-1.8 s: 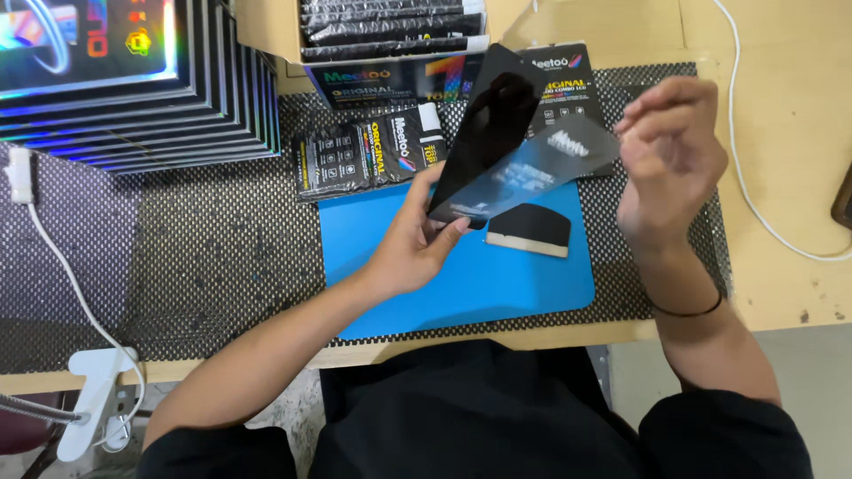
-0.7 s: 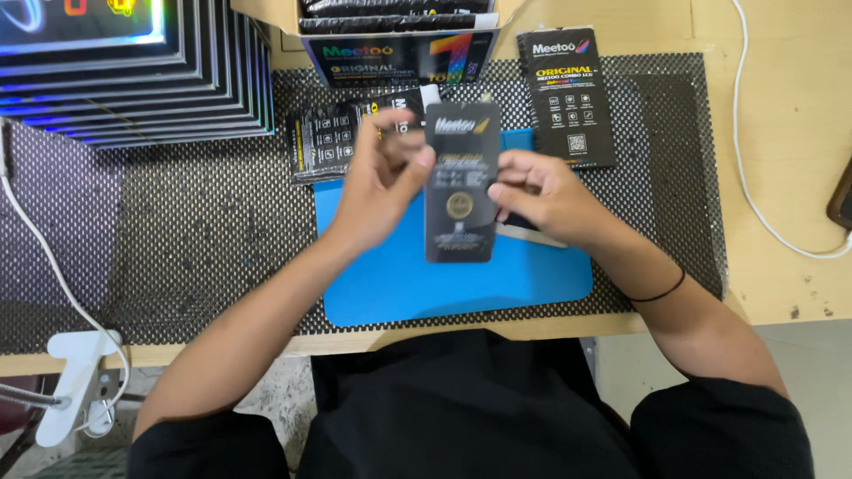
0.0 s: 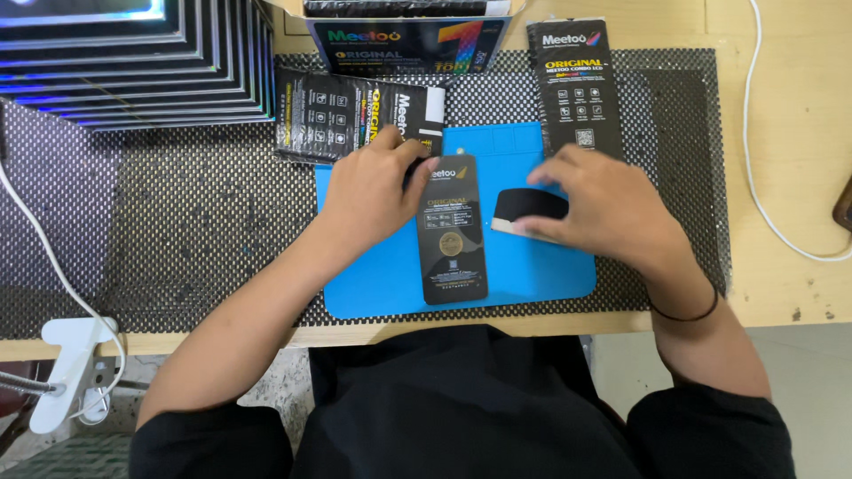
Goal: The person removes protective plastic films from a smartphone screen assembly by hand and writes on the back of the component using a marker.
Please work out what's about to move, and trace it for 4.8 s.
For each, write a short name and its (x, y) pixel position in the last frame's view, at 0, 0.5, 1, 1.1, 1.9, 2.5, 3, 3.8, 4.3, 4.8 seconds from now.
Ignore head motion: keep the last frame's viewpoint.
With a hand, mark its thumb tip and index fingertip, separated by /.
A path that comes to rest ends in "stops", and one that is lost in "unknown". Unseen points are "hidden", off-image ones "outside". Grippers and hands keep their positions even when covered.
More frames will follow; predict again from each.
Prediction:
black squeegee with felt edge: (528, 213) (529, 215) (497, 258) (492, 267) (467, 300) (460, 294) (439, 252) (447, 143) (465, 289) (548, 217)
left hand: (429, 166)/(421, 160) (412, 129)/(381, 77) (465, 164)/(456, 143) (467, 162)/(455, 144) (479, 148)/(462, 151) (484, 139)/(467, 146) (464, 133)/(463, 128) (412, 156)/(433, 142) (427, 181)/(439, 174) (429, 190)/(427, 171)
right hand: (527, 222)/(535, 182) (521, 244)/(540, 194) (525, 252)/(511, 253) (521, 260)/(504, 262) (476, 309)/(457, 305) (466, 306)/(448, 299) (463, 270)/(431, 256) (482, 141)/(476, 126) (478, 257)/(451, 276) (537, 191)/(531, 202)

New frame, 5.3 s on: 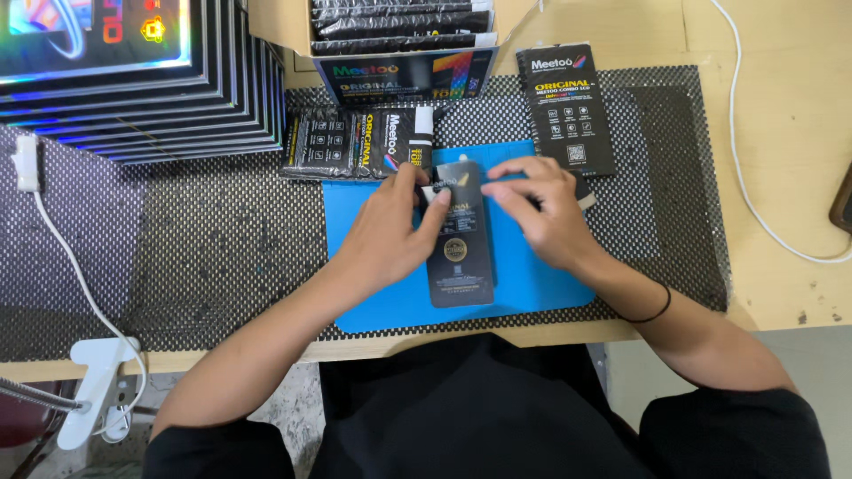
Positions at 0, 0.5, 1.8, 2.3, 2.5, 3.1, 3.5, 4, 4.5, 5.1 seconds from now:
smartphone screen assembly: (458, 234) (425, 233) (491, 126) (498, 123) (497, 124) (498, 120) (574, 58) (581, 49) (535, 84) (480, 141)
left hand: (447, 199)/(427, 186) (430, 175)/(417, 213) (492, 235)/(496, 235) (469, 222)/(498, 249) (475, 228)/(496, 253) (488, 238)/(492, 229) (485, 241)/(503, 198) (493, 287)/(502, 288) (487, 275)/(493, 273) (480, 225)/(513, 235)
right hand: (497, 190)/(482, 197) (479, 236)/(437, 198) (519, 180)/(502, 180) (529, 174)/(508, 170) (531, 177)/(513, 170) (520, 187)/(501, 180) (584, 126)/(566, 116) (593, 106)/(576, 102) (546, 142)/(527, 139) (506, 179)/(480, 172)

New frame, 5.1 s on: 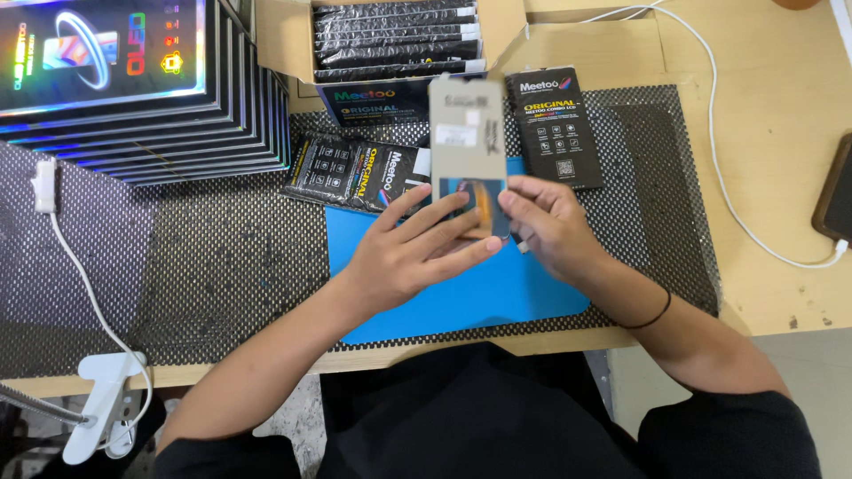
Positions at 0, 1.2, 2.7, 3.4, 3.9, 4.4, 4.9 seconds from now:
smartphone screen assembly: (470, 157) (483, 176) (481, 249) (462, 246) (480, 203) (479, 216) (464, 222)
left hand: (472, 235)/(501, 242) (390, 197)/(413, 202) (445, 220)/(475, 222) (465, 250)/(456, 192) (457, 228)/(464, 223) (435, 215)/(439, 220) (430, 198)/(414, 154)
right hand: (496, 192)/(472, 186) (507, 187)/(551, 132) (489, 245)/(484, 239) (482, 227)/(474, 226) (505, 195)/(491, 199) (524, 188)/(539, 199) (522, 245)/(528, 246)

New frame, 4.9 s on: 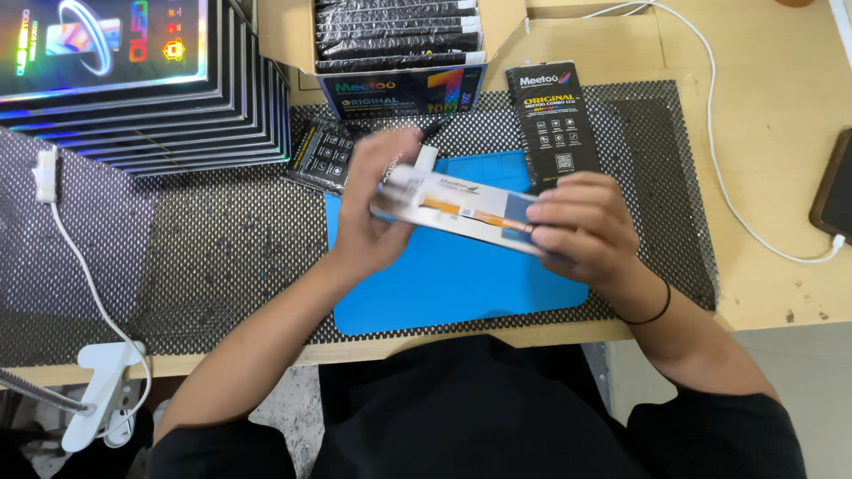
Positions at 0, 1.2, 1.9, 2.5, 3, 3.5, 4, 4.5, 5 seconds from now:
smartphone screen assembly: (466, 213) (478, 182) (470, 194) (456, 244) (454, 244) (466, 250) (465, 266) stops
black Meetoo pouch with white tab: (346, 162) (451, 247) (458, 248) (470, 281) stops
black marker pen: (431, 130) (431, 130) (431, 130) (403, 150) (428, 145) (601, 238) (522, 221) (511, 219) (512, 221)
left hand: (432, 189)/(417, 144) (437, 236)/(426, 216) (426, 233)/(407, 198) (378, 186)/(363, 167) (406, 178)/(389, 170) (432, 213)/(446, 190) (437, 250)/(438, 231) (435, 273)/(431, 268) (436, 266)/(431, 261)
right hand: (523, 237)/(529, 237) (518, 207)/(496, 218) (493, 214)/(489, 224) (489, 267)/(494, 273) (474, 296)/(480, 258) (557, 182)/(532, 196) (465, 235)/(475, 228) (453, 239)/(478, 244) (449, 236)/(475, 246)

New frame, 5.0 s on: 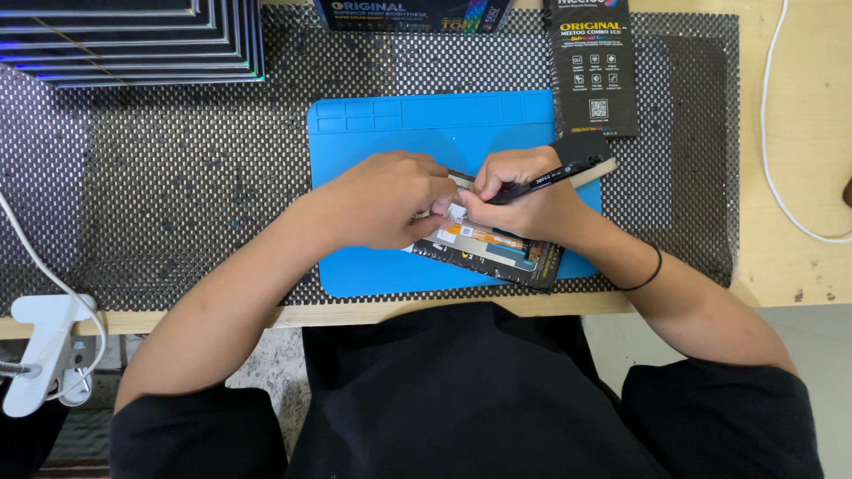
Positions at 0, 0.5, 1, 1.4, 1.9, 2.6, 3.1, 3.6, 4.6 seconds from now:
smartphone screen assembly: (473, 228) (472, 227) (472, 227) (472, 228) (472, 226) (482, 212) (520, 140) (577, 115) (581, 86)
black Meetoo pouch with white tab: (483, 250) (483, 250) (483, 250) (483, 250) (483, 250) (483, 250) (483, 250) (479, 234) (451, 174)
black marker pen: (543, 181) (540, 181) (542, 181) (541, 181) (553, 170) (519, 119) (521, 113) stops
left hand: (439, 223)/(434, 217) (441, 223)/(433, 217) (441, 223)/(434, 217) (441, 224)/(433, 219) (442, 224)/(433, 216) (439, 244)/(444, 164) (462, 160)/(441, 68) (429, 202)/(456, 156) (488, 207)/(450, 112)
right hand: (458, 191)/(488, 204) (459, 191)/(488, 205) (460, 188)/(490, 203) (460, 188)/(489, 202) (468, 183)/(491, 201) (494, 167)/(497, 138) (537, 125)/(522, 86) (611, 107)/(641, 18) (607, 99)/(673, 20)

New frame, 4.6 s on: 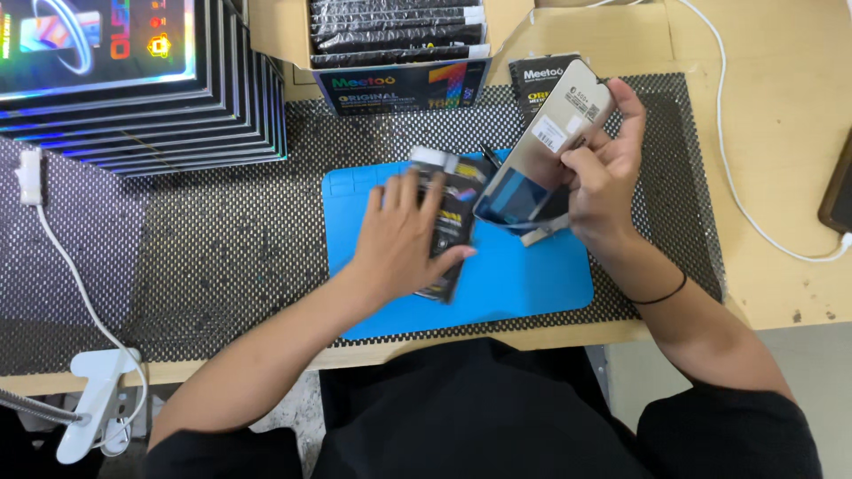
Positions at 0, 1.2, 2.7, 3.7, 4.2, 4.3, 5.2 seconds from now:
smartphone screen assembly: (546, 144) (531, 127) hidden hidden hidden hidden hidden
black Meetoo pouch with white tab: (441, 224) (429, 202) outside (392, 23) stops
black marker pen: (493, 160) (493, 160) (483, 198) (494, 211) (494, 211) (494, 211) (512, 185)
black Meetoo LCD pouch: (546, 96) (546, 96) (546, 96) (561, 117) (625, 54) (643, 57) (411, 150)
left hand: (476, 250)/(438, 173) (468, 227)/(417, 132) outside (419, 178)/(411, 172) (427, 184)/(425, 177) (435, 193)/(433, 152) (423, 195)/(391, 103)
right hand: (569, 152)/(612, 87) (551, 144)/(613, 93) (472, 230)/(460, 224) (559, 123)/(608, 106) (612, 88)/(659, 62) (614, 100)/(663, 74) (502, 188)/(491, 177)

